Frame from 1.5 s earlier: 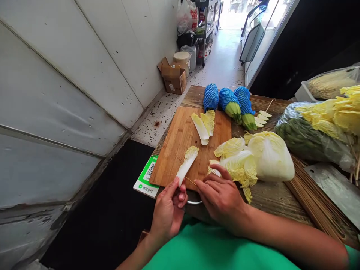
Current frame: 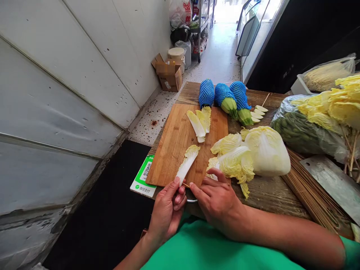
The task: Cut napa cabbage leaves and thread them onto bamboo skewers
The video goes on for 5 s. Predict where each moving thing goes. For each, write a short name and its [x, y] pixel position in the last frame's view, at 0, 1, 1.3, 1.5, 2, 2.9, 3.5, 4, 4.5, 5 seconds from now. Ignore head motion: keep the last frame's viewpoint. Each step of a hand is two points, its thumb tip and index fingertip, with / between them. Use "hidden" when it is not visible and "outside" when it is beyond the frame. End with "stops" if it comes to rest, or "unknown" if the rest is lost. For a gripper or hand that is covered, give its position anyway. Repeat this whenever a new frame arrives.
bamboo skewer: [188, 187] [190, 187] [190, 187] [190, 188] [191, 190] [195, 193] [199, 194] [199, 197] [216, 182] [236, 161]
napa cabbage strip with greenish base: hidden hidden hidden hidden hidden [201, 179] [201, 179] [203, 183] [223, 178] [238, 155]
white napa cabbage strip with frilly tip: [187, 163] [187, 163] [187, 164] [187, 164] [188, 166] [180, 164] [191, 169] [196, 174] [211, 165] [229, 149]
long white napa cabbage strip: [196, 124] [196, 124] [196, 124] [196, 124] [196, 124] [196, 124] [196, 124] [196, 124] [196, 124] [193, 117]
right hand: [191, 200]/[189, 187] [190, 200]/[191, 191] [191, 199]/[193, 197] [190, 200]/[195, 199] [196, 193]/[194, 200] [212, 207]/[209, 218] [213, 206]/[212, 218] [213, 210]/[212, 222] [241, 208]/[227, 207] [255, 181]/[241, 176]

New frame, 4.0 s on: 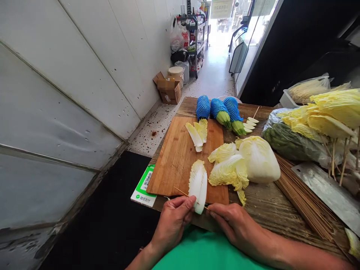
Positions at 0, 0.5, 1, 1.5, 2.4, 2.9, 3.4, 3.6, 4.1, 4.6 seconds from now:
bamboo skewer: [198, 203] [213, 186] [230, 167] [230, 165] [229, 167] [241, 162] [227, 166] [224, 174] [210, 191] [211, 192]
napa cabbage strip with greenish base: [201, 190] [218, 183] [232, 162] [232, 159] [231, 162] [242, 161] [231, 160] [228, 167] [219, 182] [219, 183]
white napa cabbage strip with frilly tip: [195, 181] [207, 171] [224, 157] [226, 154] [225, 157] [238, 154] [225, 153] [221, 160] [211, 175] [212, 176]
pale yellow napa cabbage strip: hidden hidden hidden hidden [198, 157] [183, 153] [197, 149] [202, 148] [195, 164] [195, 164]
long white napa cabbage strip: [194, 136] [194, 136] [192, 129] [194, 133] [198, 142] stops
left hand: [193, 195]/[192, 209] [185, 160]/[184, 158] [207, 146]/[198, 145] unknown
right hand: [211, 215]/[211, 228] [234, 209]/[222, 209] [247, 185]/[235, 181] [245, 183]/[234, 181] [244, 184]/[234, 183] [251, 182]/[241, 178] [240, 182]/[232, 181] [233, 184]/[235, 203] [223, 201]/[216, 206] [223, 202]/[214, 203]

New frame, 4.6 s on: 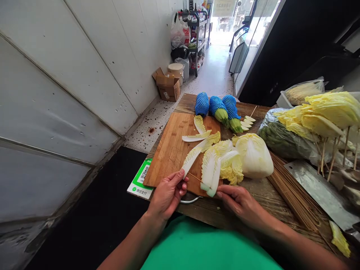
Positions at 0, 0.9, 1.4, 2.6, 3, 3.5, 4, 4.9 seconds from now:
bamboo skewer: [206, 185] [207, 185] [206, 186] [207, 187] [207, 187] [207, 187] [209, 189] [242, 162]
napa cabbage strip with greenish base: [215, 176] [215, 176] [215, 177] [216, 178] [216, 178] [215, 178] [216, 179] [246, 167]
white napa cabbage strip with frilly tip: [208, 170] [208, 170] [208, 171] [208, 172] [208, 172] [208, 172] [209, 174] [240, 157]
pale yellow napa cabbage strip: [192, 157] [191, 158] [191, 159] [190, 161] [194, 162] [196, 164] [201, 167] [234, 150]
left hand: [186, 171]/[185, 176] [186, 171]/[186, 176] [186, 171]/[185, 177] [190, 175]/[189, 181] [193, 177]/[191, 182] [195, 177]/[193, 186] [202, 180]/[201, 190] [193, 152]/[193, 151]
right hand: [218, 194]/[209, 196] [217, 195]/[210, 200] [217, 196]/[209, 200] [218, 196]/[212, 202] [218, 197]/[213, 204] [218, 197]/[215, 207] [217, 197]/[214, 206] [251, 178]/[240, 181]

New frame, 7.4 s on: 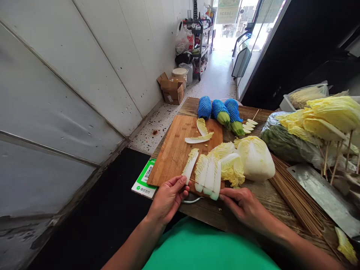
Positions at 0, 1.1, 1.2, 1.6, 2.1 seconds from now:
left hand: [187, 179]/[187, 179] [193, 182]/[194, 185] [194, 183]/[194, 185] [196, 184]/[196, 186] [194, 178]/[200, 182]

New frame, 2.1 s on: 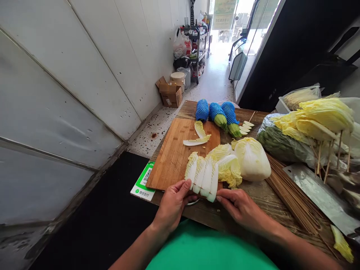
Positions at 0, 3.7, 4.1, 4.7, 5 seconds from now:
broad yellow-green napa cabbage strip: hidden hidden hidden [219, 160] [205, 157]
right hand: [217, 199]/[217, 209] outside/[349, 172] [286, 190]/[284, 190] [282, 177]/[285, 172] [301, 182]/[297, 184]

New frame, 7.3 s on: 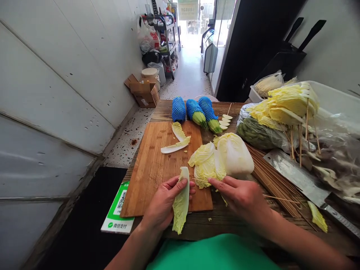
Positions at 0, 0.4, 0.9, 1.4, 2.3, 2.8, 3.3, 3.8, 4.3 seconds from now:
broad yellow-green napa cabbage strip: [181, 200] [184, 203] [185, 204] [185, 207] [184, 207] [187, 209] stops
bamboo skewer: [245, 193] [248, 195] [248, 196] [248, 197] [261, 200] [257, 199] [257, 200] stops
left hand: [190, 181]/[190, 180] [194, 182]/[194, 183] [194, 182]/[195, 183] [195, 185]/[195, 187] [195, 183]/[194, 185] [199, 184]/[197, 187] stops
right hand: [223, 188]/[208, 181] [225, 189]/[209, 182] [225, 189]/[209, 182] [224, 191]/[209, 183] [229, 192]/[214, 182] [227, 192]/[213, 183] stops

